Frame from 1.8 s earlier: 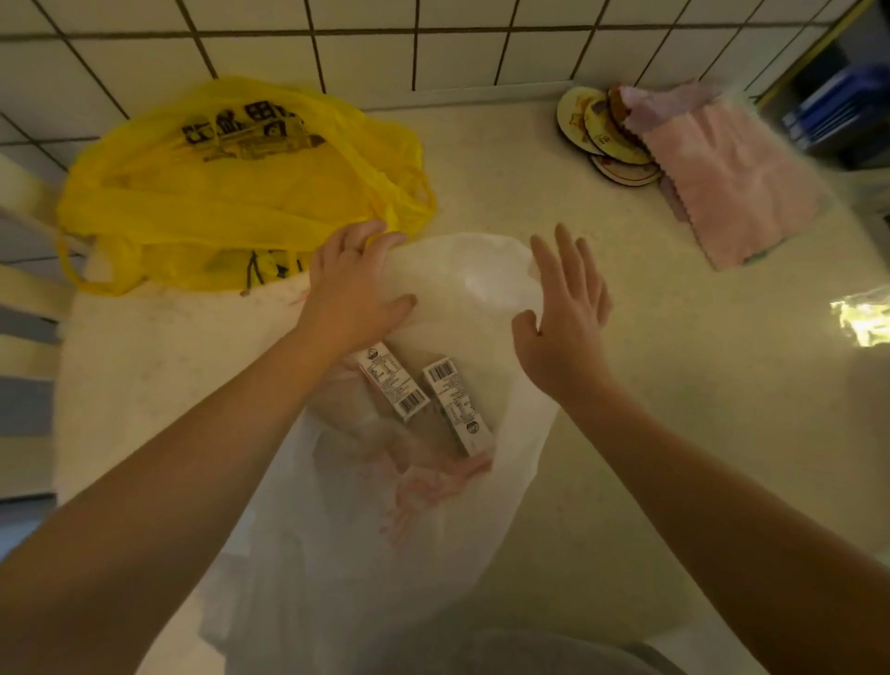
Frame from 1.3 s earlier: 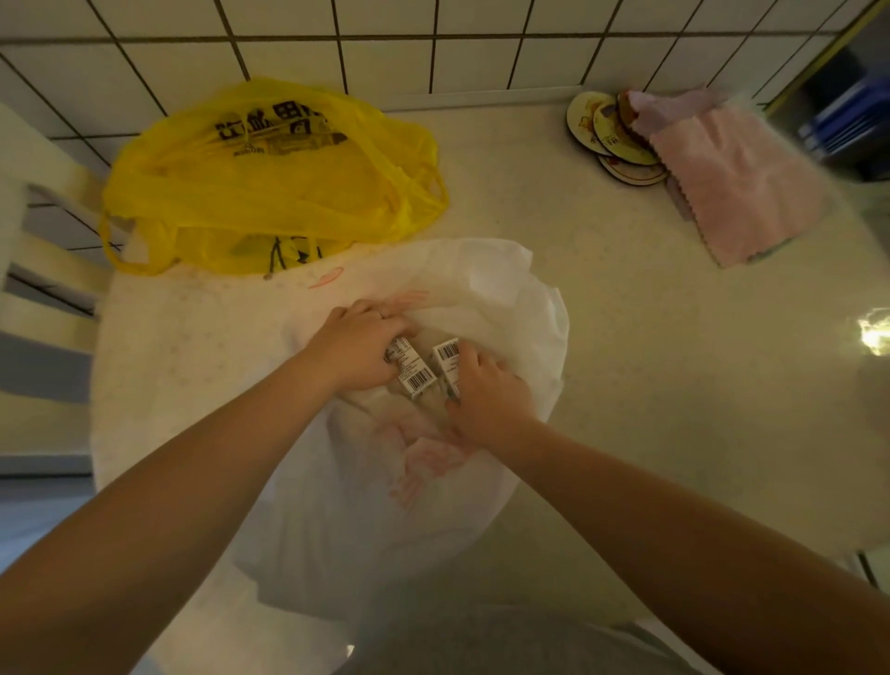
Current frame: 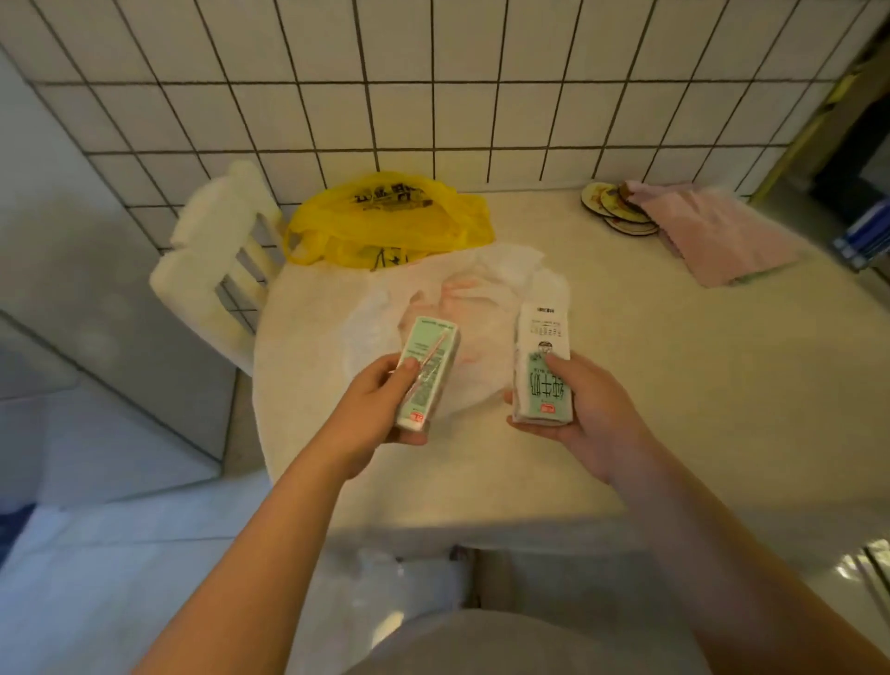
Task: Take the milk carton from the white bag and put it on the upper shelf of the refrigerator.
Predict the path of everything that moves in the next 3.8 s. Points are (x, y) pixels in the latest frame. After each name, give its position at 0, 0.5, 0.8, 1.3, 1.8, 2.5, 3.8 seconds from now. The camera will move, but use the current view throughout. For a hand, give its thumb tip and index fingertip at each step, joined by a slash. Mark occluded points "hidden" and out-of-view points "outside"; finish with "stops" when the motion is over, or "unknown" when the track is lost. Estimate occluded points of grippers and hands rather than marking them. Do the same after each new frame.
white and green milk carton: (426, 373) outside outside outside outside outside outside
white and green milk carton: (542, 365) (386, 614) outside outside outside outside outside
left hand: (415, 363)/(425, 362) outside/(203, 611) outside outside outside outside unknown
right hand: (544, 362)/(527, 353) (390, 626)/(401, 576) outside outside outside outside outside

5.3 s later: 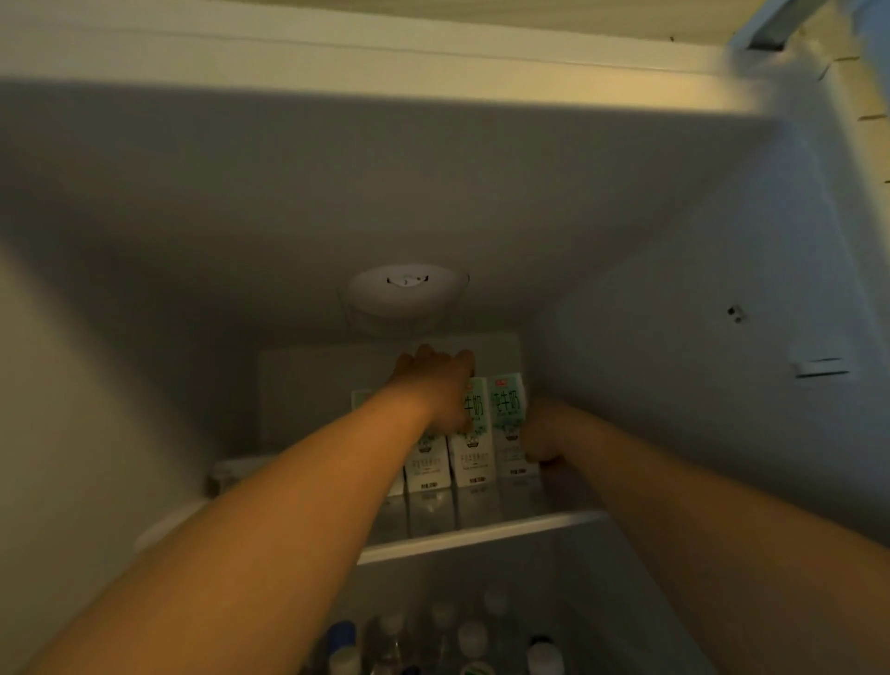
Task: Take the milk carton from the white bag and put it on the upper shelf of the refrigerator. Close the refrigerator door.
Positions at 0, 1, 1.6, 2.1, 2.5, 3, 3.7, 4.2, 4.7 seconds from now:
left hand: (471, 425)/(470, 376) (472, 439)/(444, 381) outside unknown
right hand: (524, 451)/(520, 435) (510, 449)/(531, 415) outside/(590, 670) unknown

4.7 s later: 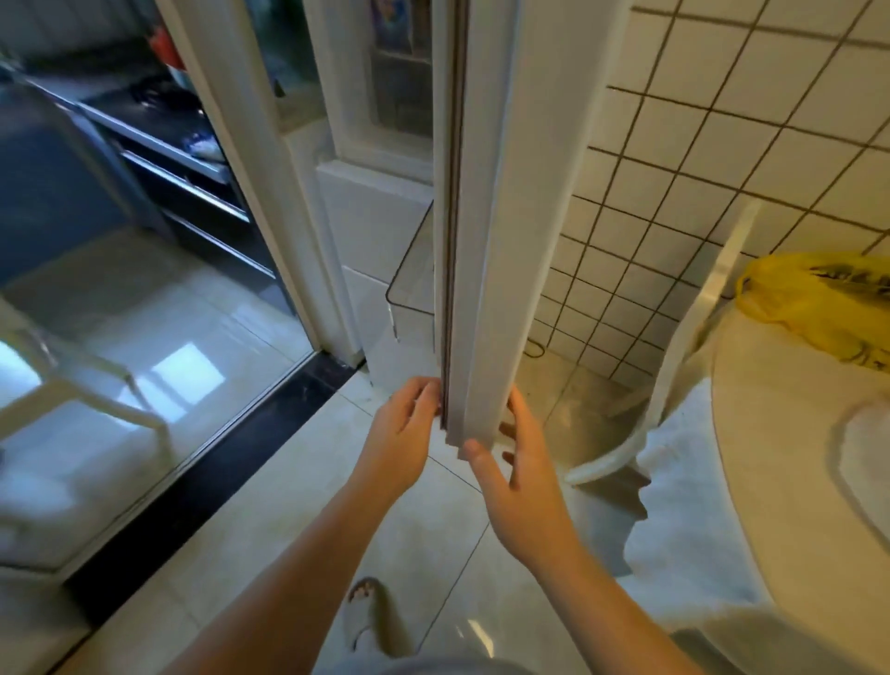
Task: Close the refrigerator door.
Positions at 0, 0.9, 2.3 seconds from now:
white upper refrigerator door: (501, 188) (398, 87) (464, 47)
left hand: (433, 384)/(453, 388) (239, 218)/(253, 228) (312, 131)/(317, 138)
right hand: (465, 438)/(506, 378) (259, 264)/(282, 221) (317, 174)/(341, 129)

